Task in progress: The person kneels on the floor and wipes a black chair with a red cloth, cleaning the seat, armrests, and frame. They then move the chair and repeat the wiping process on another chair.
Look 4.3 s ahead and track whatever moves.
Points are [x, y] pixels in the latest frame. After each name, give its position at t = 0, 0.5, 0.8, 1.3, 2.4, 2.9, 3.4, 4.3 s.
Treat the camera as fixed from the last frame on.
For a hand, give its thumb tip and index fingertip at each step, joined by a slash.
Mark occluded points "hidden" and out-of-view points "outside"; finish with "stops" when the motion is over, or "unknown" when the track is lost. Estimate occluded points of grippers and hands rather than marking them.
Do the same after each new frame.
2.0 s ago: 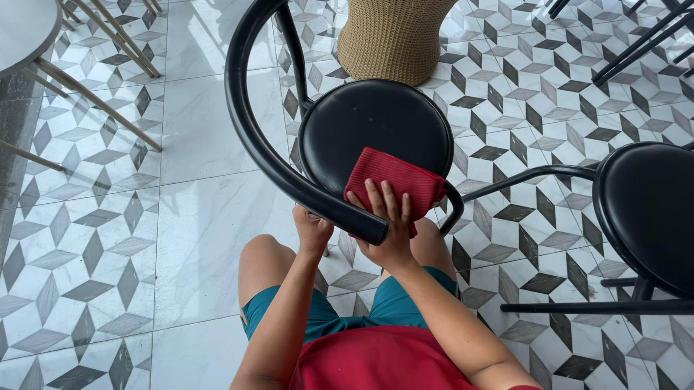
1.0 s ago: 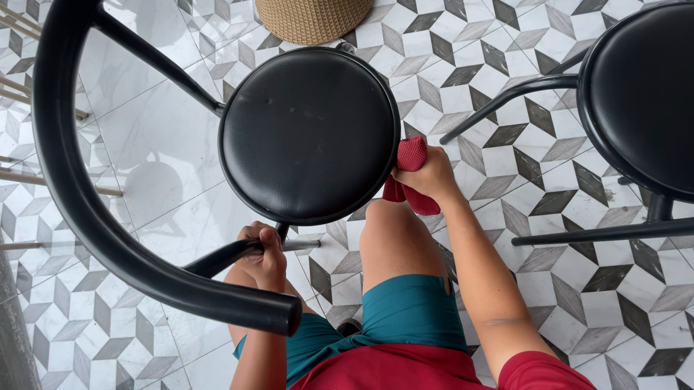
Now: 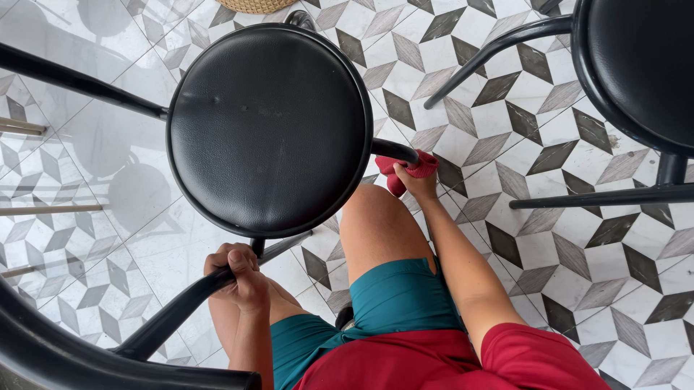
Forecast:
black chair with round seat: [269, 130] [271, 136] [271, 136] [263, 137] [170, 120] [171, 147] [219, 181] [211, 167]
red cloth: [406, 170] [411, 169] [409, 169] [406, 171] [277, 215] [253, 263] [373, 192] [343, 149]
left hand: [235, 251]/[239, 264] [234, 253]/[237, 271] [232, 251]/[237, 269] [224, 254]/[231, 270] [148, 206]/[117, 215] [253, 135]/[206, 101] [289, 184]/[260, 147] [279, 173]/[247, 137]
right hand: [393, 163]/[402, 156] [390, 164]/[396, 151] [391, 161]/[398, 153] [390, 165]/[397, 156] [263, 216]/[269, 202] [239, 270]/[240, 248] [371, 183]/[367, 179] [325, 146]/[331, 138]

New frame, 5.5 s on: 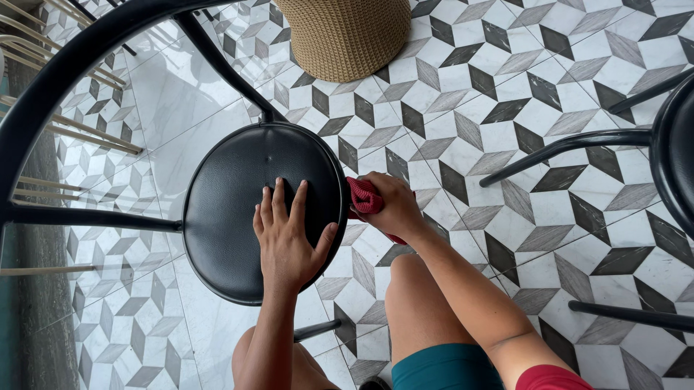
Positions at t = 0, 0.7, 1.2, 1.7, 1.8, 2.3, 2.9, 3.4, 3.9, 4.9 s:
black chair with round seat: [266, 213] [265, 214] [261, 217] [265, 218] [264, 218] [261, 219] [257, 217] [257, 229] [247, 239] [209, 268]
red cloth: [365, 199] [401, 207] [386, 203] [399, 208] [397, 208] [382, 204] [396, 201] [373, 209] [357, 262] [278, 366]
left hand: [334, 225]/[303, 187] [338, 222]/[304, 185] [334, 225]/[300, 188] [337, 225]/[303, 188] [338, 226]/[304, 189] [333, 227]/[301, 189] [334, 220]/[302, 188] [300, 288]/[267, 263] [255, 273]/[222, 255] [188, 304]/[168, 269]
right hand: [353, 212]/[362, 190] [390, 211]/[401, 205] [374, 203]/[379, 189] [387, 210]/[392, 200] [380, 207]/[384, 197] [371, 205]/[378, 192] [385, 203]/[390, 188] [352, 214]/[356, 189] [338, 254]/[345, 235] [265, 369]/[274, 355]

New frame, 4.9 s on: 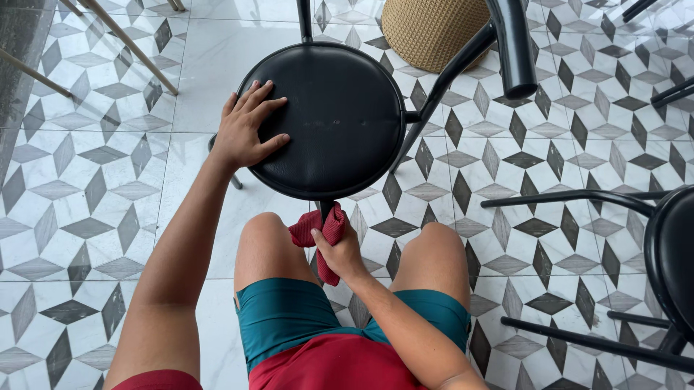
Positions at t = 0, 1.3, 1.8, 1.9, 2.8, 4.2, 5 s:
black chair with round seat: [322, 121] [328, 136] [326, 137] [326, 138] [318, 142] [322, 137] [308, 156]
red cloth: [323, 236] [398, 128] [395, 179] [406, 183] [417, 193] [395, 173] [433, 129]
left hand: [290, 140]/[284, 102] [387, 150]/[384, 111] [382, 152]/[382, 113] [383, 152]/[382, 113] [380, 152]/[379, 116] [378, 150]/[379, 113] [388, 161]/[381, 123]
right hand: [314, 232]/[320, 227] [402, 145]/[413, 135] [397, 164]/[401, 158] [394, 174]/[398, 168] [422, 185]/[428, 171] [415, 143]/[407, 143] [463, 111]/[448, 103]

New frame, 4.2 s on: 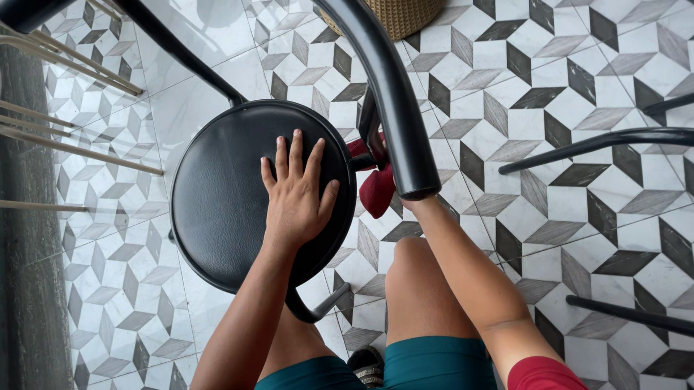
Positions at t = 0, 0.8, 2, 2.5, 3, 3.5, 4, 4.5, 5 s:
black chair with round seat: [264, 197] [261, 219] [263, 158] [268, 160] [235, 178] [236, 176] [240, 172] [236, 169] [213, 177]
red cloth: [376, 184] [388, 136] [331, 241] [298, 275] [402, 232] [320, 126] [329, 214] [325, 65] [331, 1]
left hand: [334, 184]/[319, 141] [348, 195]/[324, 154] [248, 185]/[229, 155] [262, 176]/[223, 149] [264, 208]/[234, 180] [260, 213]/[234, 185] [264, 211]/[237, 183] [260, 209]/[234, 180] [246, 206]/[216, 177]
right hand: [386, 144]/[379, 144] [413, 107]/[395, 98] [313, 238]/[314, 228] [292, 292]/[290, 278] [394, 233]/[392, 223] [313, 152]/[324, 147] [308, 222]/[316, 196] [323, 92]/[324, 85] outside

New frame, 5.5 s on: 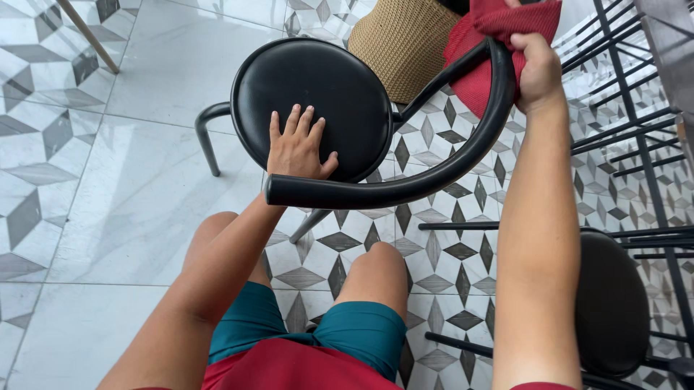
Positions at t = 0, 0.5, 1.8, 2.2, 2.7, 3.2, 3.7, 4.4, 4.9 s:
black chair with round seat: [311, 113] [316, 112] [323, 116] [326, 119] [331, 121] [338, 119] [332, 112] [371, 105] [366, 106]
red cloth: [493, 46] [358, 179] [479, 118] [410, 219] [314, 189] [474, 158] [502, 68] [313, 124] [474, 170]
left hand: [332, 153]/[319, 119] [333, 146]/[322, 113] [343, 151]/[330, 118] [341, 158]/[329, 125] [333, 156]/[328, 132] [349, 157]/[341, 125] [371, 182]/[361, 174] [278, 30]/[270, 52] [291, 31]/[276, 36]
right hand: [524, 33]/[503, 13] [267, 197]/[289, 151] [522, 114]/[497, 93] [379, 205]/[386, 184] [250, 207]/[268, 151] [449, 183]/[462, 177] [508, 82]/[498, 84] [264, 123]/[303, 99] [434, 176]/[462, 166]

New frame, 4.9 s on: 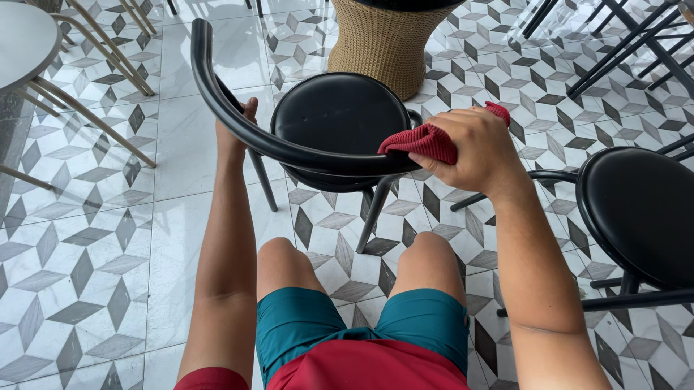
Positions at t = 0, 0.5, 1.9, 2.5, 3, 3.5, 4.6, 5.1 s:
black chair with round seat: [340, 131] [344, 131] [352, 134] [354, 134] [356, 128] [348, 130] [350, 64] [346, 80]
red cloth: [434, 139] [428, 143] [400, 173] [376, 228] [430, 181] [472, 95] [453, 114] [441, 145]
left hand: [256, 99]/[247, 108] [322, 127]/[302, 118] [326, 137]/[307, 138] [324, 139]/[309, 136] [323, 135]/[308, 130] [325, 126]/[306, 135] [288, 170]/[287, 163] [274, 192]/[274, 197]
right hand: [403, 157]/[425, 140] [403, 148]/[425, 140] [374, 194]/[376, 187] [356, 245]/[362, 234] [450, 217]/[441, 183] [435, 150]/[442, 111] [398, 160]/[402, 141] [388, 186]/[394, 168]

